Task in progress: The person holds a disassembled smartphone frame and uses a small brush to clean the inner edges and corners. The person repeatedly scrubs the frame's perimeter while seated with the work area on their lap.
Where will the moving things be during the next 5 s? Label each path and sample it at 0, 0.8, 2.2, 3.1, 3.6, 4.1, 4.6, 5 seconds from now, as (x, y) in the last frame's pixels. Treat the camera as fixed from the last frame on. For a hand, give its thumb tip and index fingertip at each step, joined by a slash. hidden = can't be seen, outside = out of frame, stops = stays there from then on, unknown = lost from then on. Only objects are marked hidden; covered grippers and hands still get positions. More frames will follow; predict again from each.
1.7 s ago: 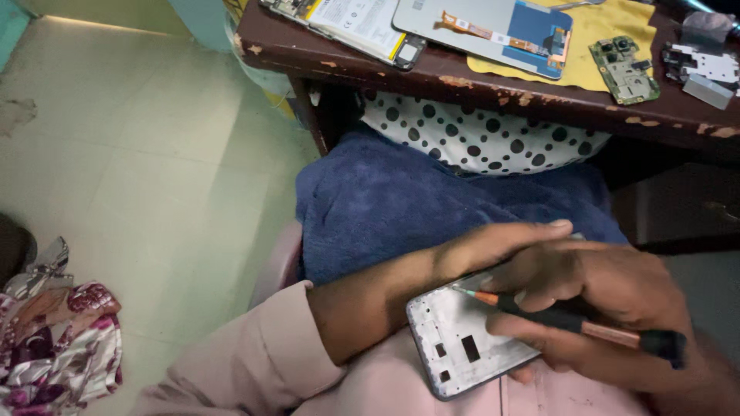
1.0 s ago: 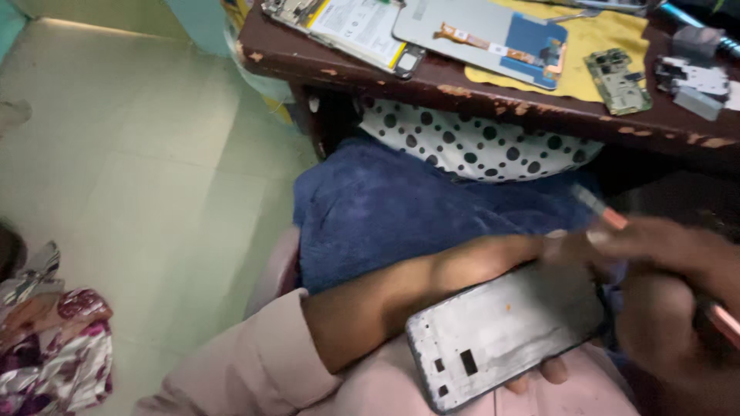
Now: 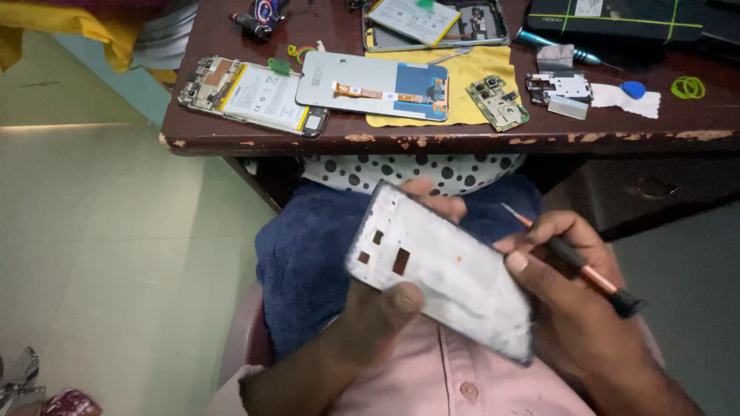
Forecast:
white smartphone frame with dark rim: (446, 273) (461, 334) (456, 338) (453, 330) (455, 306) (454, 312) stops
black and orange precision tool: (572, 259) (543, 338) (530, 345) (518, 332) (502, 295) (532, 310) (535, 313) (529, 311)
left hand: (410, 298)/(417, 191) (481, 381)/(450, 243) (471, 361)/(456, 252) (458, 345)/(447, 245) (439, 289)/(443, 206) (437, 310)/(455, 219) (439, 316)/(460, 224) (441, 319)/(461, 230)
right hand: (523, 257)/(535, 237) (501, 324)/(527, 301) (493, 326)/(526, 308) (478, 312)/(509, 294) (467, 278)/(499, 265) (490, 283)/(530, 279) (495, 283)/(540, 291) (483, 285)/(529, 283)

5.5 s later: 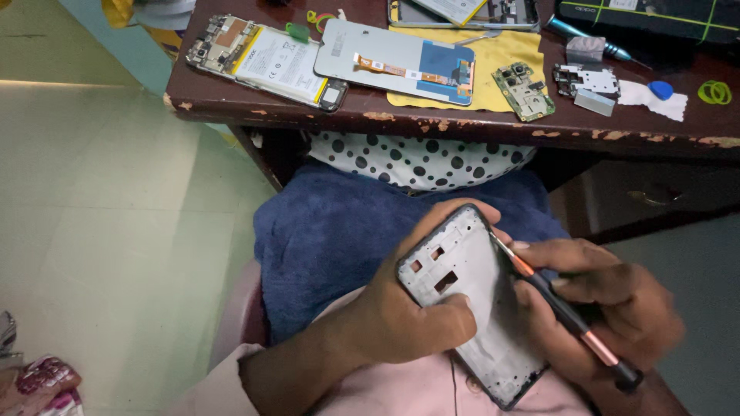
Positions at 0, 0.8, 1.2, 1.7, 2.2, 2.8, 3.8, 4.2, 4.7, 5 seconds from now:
black and orange precision tool: (563, 311) (548, 303) (557, 306) (542, 301) (538, 307) (533, 304) (543, 302) (539, 301) (546, 304) (547, 310)
right hand: (519, 282)/(566, 278) (510, 277)/(554, 276) (515, 276)/(558, 275) (497, 270)/(546, 271) (492, 280)/(543, 277) (489, 270)/(538, 274) (503, 271)/(542, 270) (494, 267)/(537, 269) (500, 269)/(547, 268) (504, 272)/(548, 274)

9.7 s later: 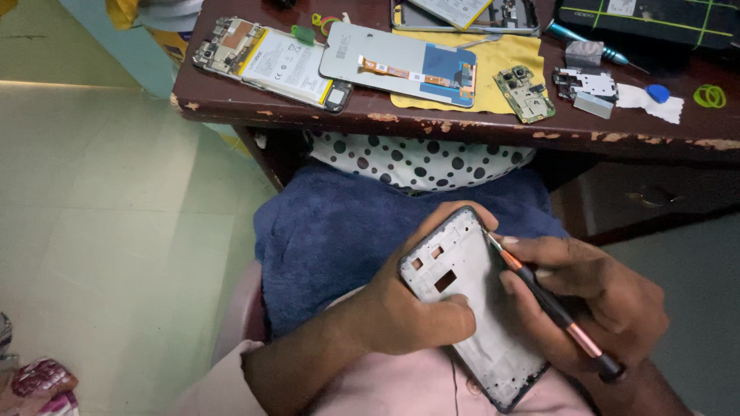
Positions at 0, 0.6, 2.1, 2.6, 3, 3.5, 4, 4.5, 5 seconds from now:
black and orange precision tool: (554, 309) (558, 311) (553, 294) (586, 306) (531, 251) (605, 271) (552, 308) (549, 308) (542, 304)
left hand: (460, 313)/(488, 228) (464, 314)/(491, 226) (464, 311)/(489, 227) (463, 306)/(487, 210) (452, 304)/(473, 179) (454, 305)/(476, 185) (457, 301)/(480, 216) stops
right hand: (505, 272)/(549, 278) (508, 269)/(552, 275) (508, 268)/(550, 262) (546, 257)/(573, 250) (477, 228)/(483, 207) (601, 218)/(565, 220) (506, 276)/(544, 272) (503, 278)/(540, 271) (494, 272)/(535, 273)

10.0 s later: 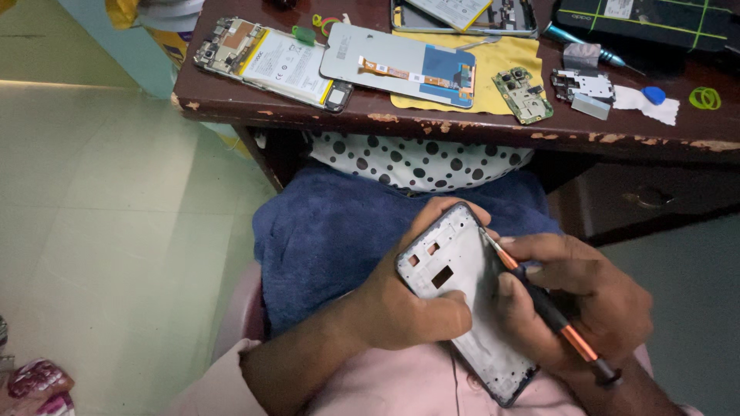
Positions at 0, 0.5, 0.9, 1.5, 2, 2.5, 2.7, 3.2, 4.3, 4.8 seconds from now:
black and orange precision tool: (547, 310) (544, 306) (548, 313) (535, 273) (533, 266) (524, 263) (530, 257) (512, 243) (535, 300) (525, 301)
left hand: (455, 304)/(480, 220) (458, 311)/(482, 222) (455, 311)/(479, 225) (458, 306)/(464, 179) (461, 309)/(475, 192) (454, 308)/(475, 195) (460, 308)/(486, 194) (460, 318)/(477, 192) (458, 305)/(462, 201) (458, 306)/(463, 199)
right hand: (504, 270)/(537, 270) (495, 267)/(530, 269) (498, 267)/(534, 265) (492, 240)/(501, 218) (502, 220)/(506, 224) (475, 221)/(482, 218) (481, 215)/(488, 219) (478, 229)/(490, 217) (492, 268)/(520, 256) (490, 272)/(511, 253)

